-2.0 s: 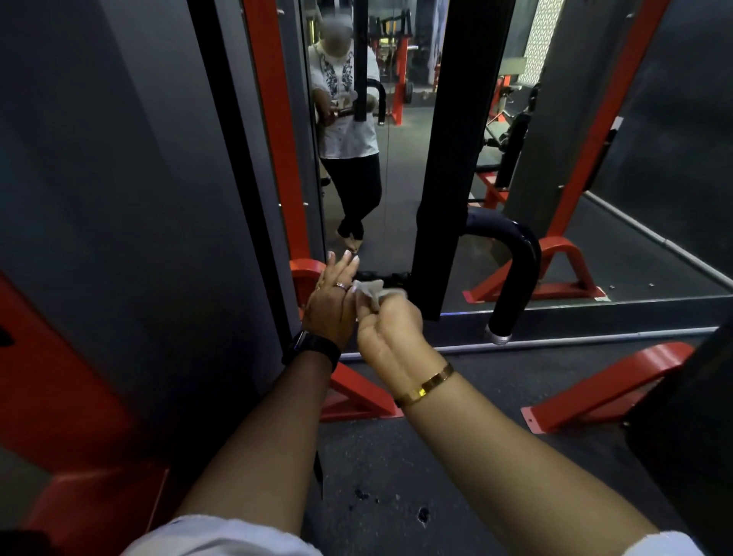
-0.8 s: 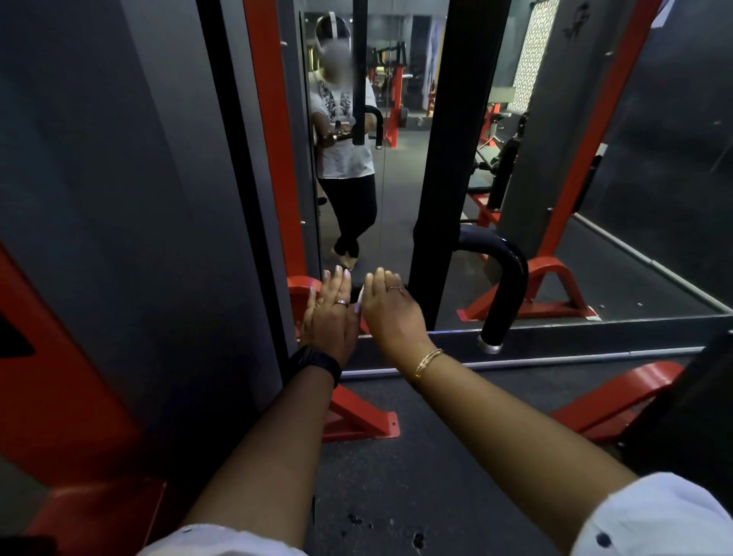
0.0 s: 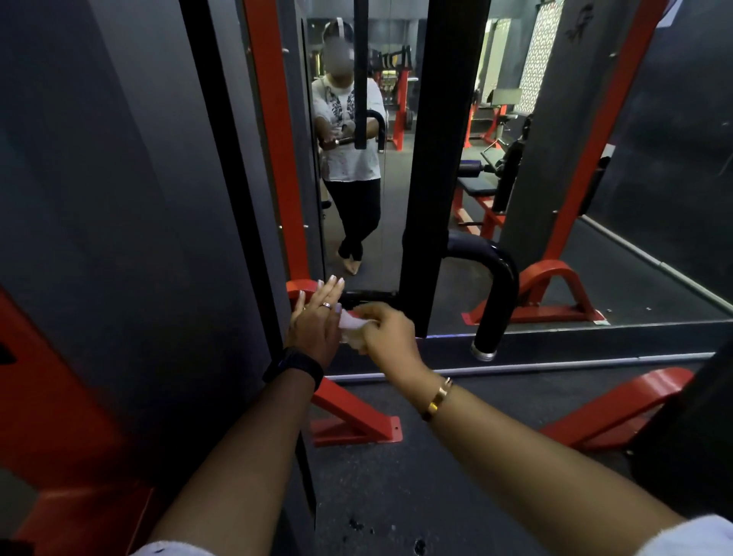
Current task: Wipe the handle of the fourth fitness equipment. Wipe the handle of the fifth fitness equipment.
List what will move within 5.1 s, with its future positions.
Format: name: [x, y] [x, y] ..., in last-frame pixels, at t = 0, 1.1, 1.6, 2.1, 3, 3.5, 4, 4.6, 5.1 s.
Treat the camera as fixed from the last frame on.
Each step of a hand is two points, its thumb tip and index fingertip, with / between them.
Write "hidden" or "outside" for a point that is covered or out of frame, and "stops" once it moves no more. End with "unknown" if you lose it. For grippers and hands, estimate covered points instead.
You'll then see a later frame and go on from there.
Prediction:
folded white wipe: [353, 328] [318, 347] [342, 460] outside hidden hidden hidden hidden hidden
left hand: [333, 302]/[340, 280] [300, 338]/[304, 339] [284, 493]/[315, 459] unknown
right hand: [353, 320]/[349, 310] [338, 353]/[322, 341] [358, 413]/[347, 448] outside unknown

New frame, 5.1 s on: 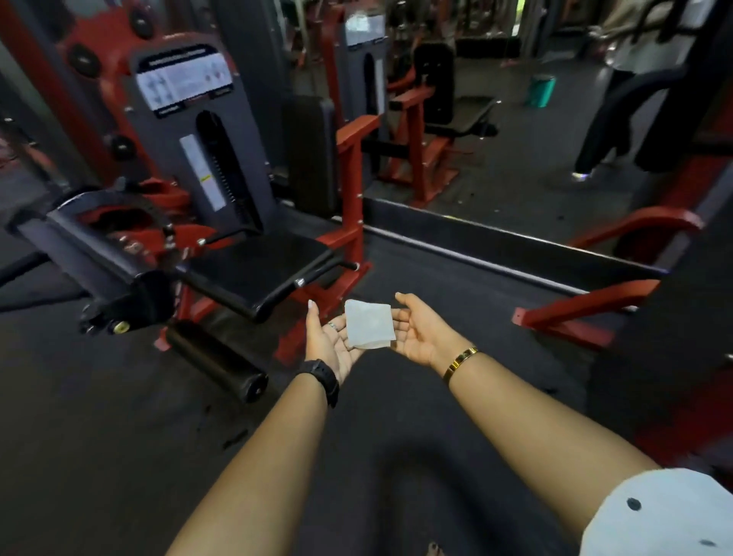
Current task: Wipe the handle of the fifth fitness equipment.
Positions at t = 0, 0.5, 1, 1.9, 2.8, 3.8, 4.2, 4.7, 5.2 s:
folded white wipe: [369, 324] [494, 246] [562, 199] [635, 68] [625, 83] [652, 67] [622, 85] [605, 102] [605, 109]
left hand: [317, 301]/[363, 314] [463, 212]/[494, 236] [540, 169]/[563, 197] [610, 138]/[607, 95] [611, 150]/[608, 100] [590, 104]/[606, 65] [660, 62]/[706, 45] [681, 63]/[724, 58] [680, 63]/[720, 61]
right hand: [391, 297]/[374, 315] [528, 228]/[507, 239] [574, 193]/[570, 196] [648, 80]/[643, 68] [623, 108]/[621, 88] [671, 80]/[671, 53] [643, 85]/[633, 82] [598, 117]/[597, 105] [591, 124]/[589, 111]

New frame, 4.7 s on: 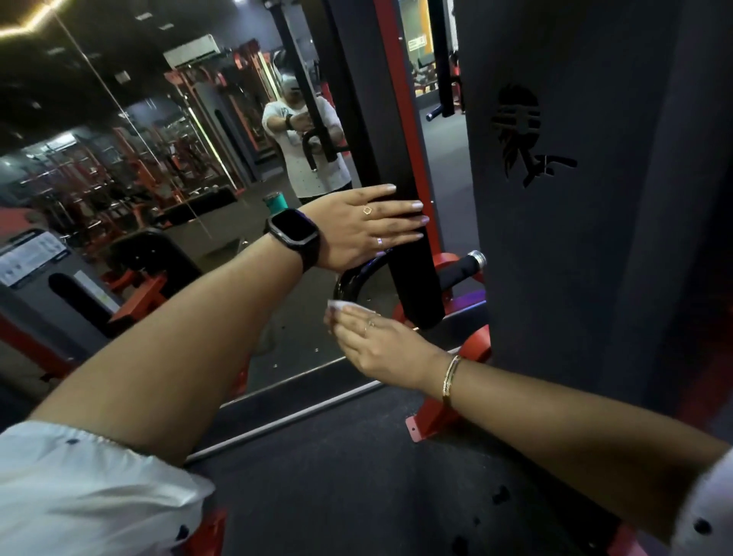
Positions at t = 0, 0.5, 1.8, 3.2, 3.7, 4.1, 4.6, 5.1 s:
folded white wipe: [340, 306] [346, 313] [374, 360] [336, 328] [387, 374] [366, 366] [366, 371] [380, 300]
left hand: [384, 240]/[419, 221] [382, 238]/[416, 222] [386, 238]/[407, 222] [384, 238]/[404, 222] stops
right hand: [347, 331]/[334, 311] [346, 341]/[331, 322] [410, 367]/[372, 345] [347, 359]/[343, 345] [389, 372]/[379, 367] [380, 337]/[361, 355] [368, 346]/[360, 357] [381, 295]/[375, 291]

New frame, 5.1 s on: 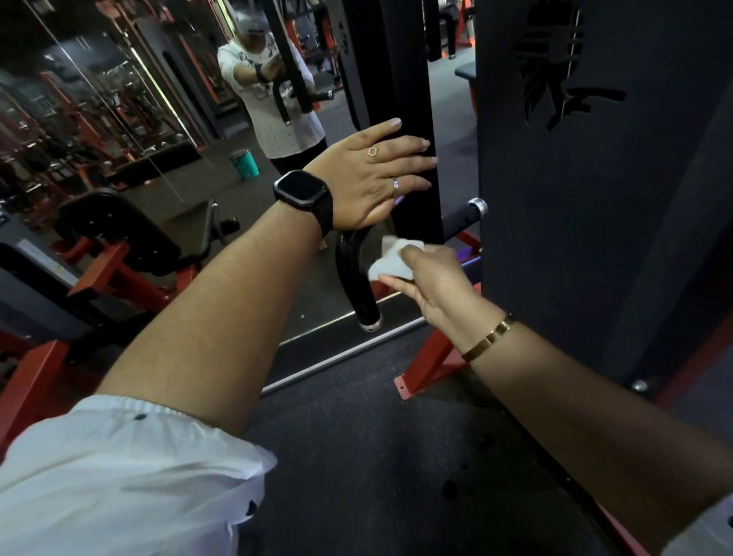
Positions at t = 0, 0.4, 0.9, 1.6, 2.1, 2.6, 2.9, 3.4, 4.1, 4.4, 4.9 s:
folded white wipe: [394, 260] [357, 305] [391, 263] [397, 283] [325, 265] [345, 316] [337, 261] [335, 253] [323, 269] [344, 290] [370, 317]
right hand: [396, 254]/[388, 250] [388, 310]/[355, 301] [391, 269]/[374, 251] [406, 293]/[392, 273] [340, 267]/[330, 260] [364, 328]/[353, 320] [363, 295]/[341, 282] [370, 266]/[341, 248] [345, 296]/[331, 273] [398, 369]/[389, 360] [376, 294]/[363, 307]

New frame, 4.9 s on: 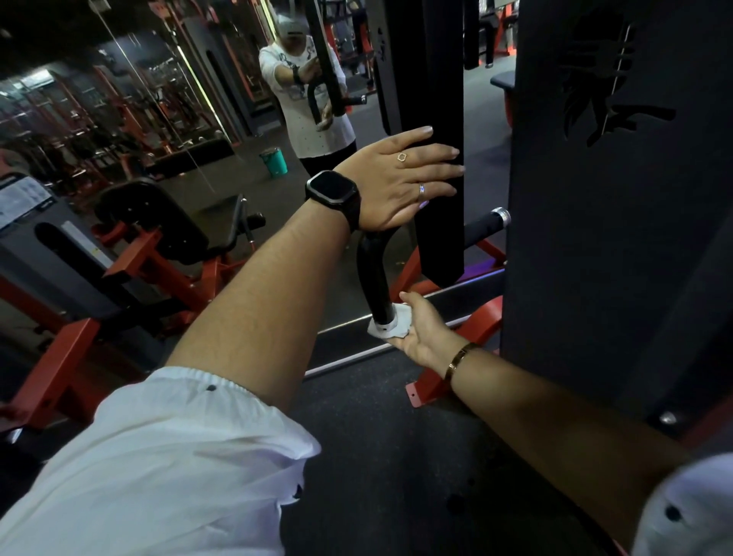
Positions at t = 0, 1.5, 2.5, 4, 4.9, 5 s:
folded white wipe: [391, 322] [430, 248] [371, 257] [420, 175] [396, 209] [411, 210]
left hand: [431, 191]/[451, 175] [426, 197]/[450, 176] [358, 229]/[365, 229] [414, 118]/[420, 132] [444, 161]/[461, 139] [447, 159]/[461, 137]
right hand: [398, 300]/[384, 311] [444, 224]/[427, 226] [386, 238]/[359, 237] [416, 200]/[413, 174] [388, 214]/[407, 216] [406, 232]/[419, 220]

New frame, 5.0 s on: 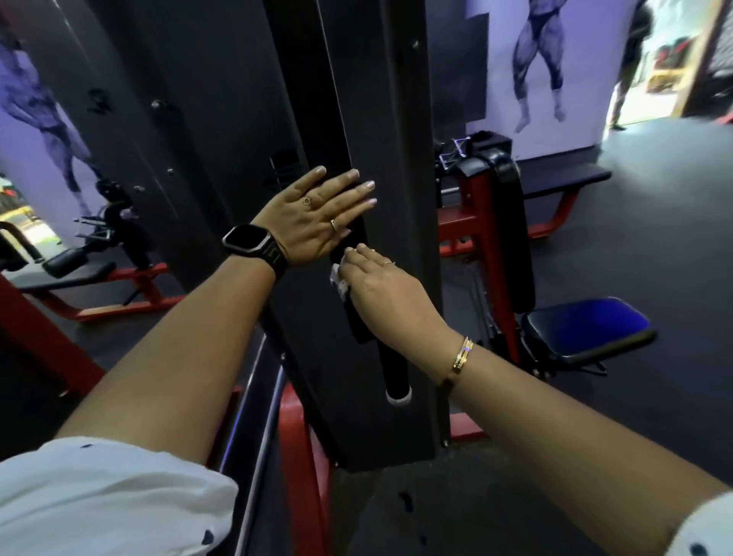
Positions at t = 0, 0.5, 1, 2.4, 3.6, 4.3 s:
folded white wipe: [339, 279] [338, 270] [335, 269] [375, 271] [369, 291] [412, 364]
left hand: [349, 220]/[373, 191] [348, 230]/[373, 205] [358, 231]/[373, 214] [372, 229]/[379, 218] [377, 273]/[398, 254] [386, 279]/[413, 262]
right hand: [354, 295]/[353, 279] [344, 273]/[347, 265] [350, 281]/[354, 269] [367, 288]/[390, 254] [381, 311]/[374, 285] [395, 387]/[413, 375]

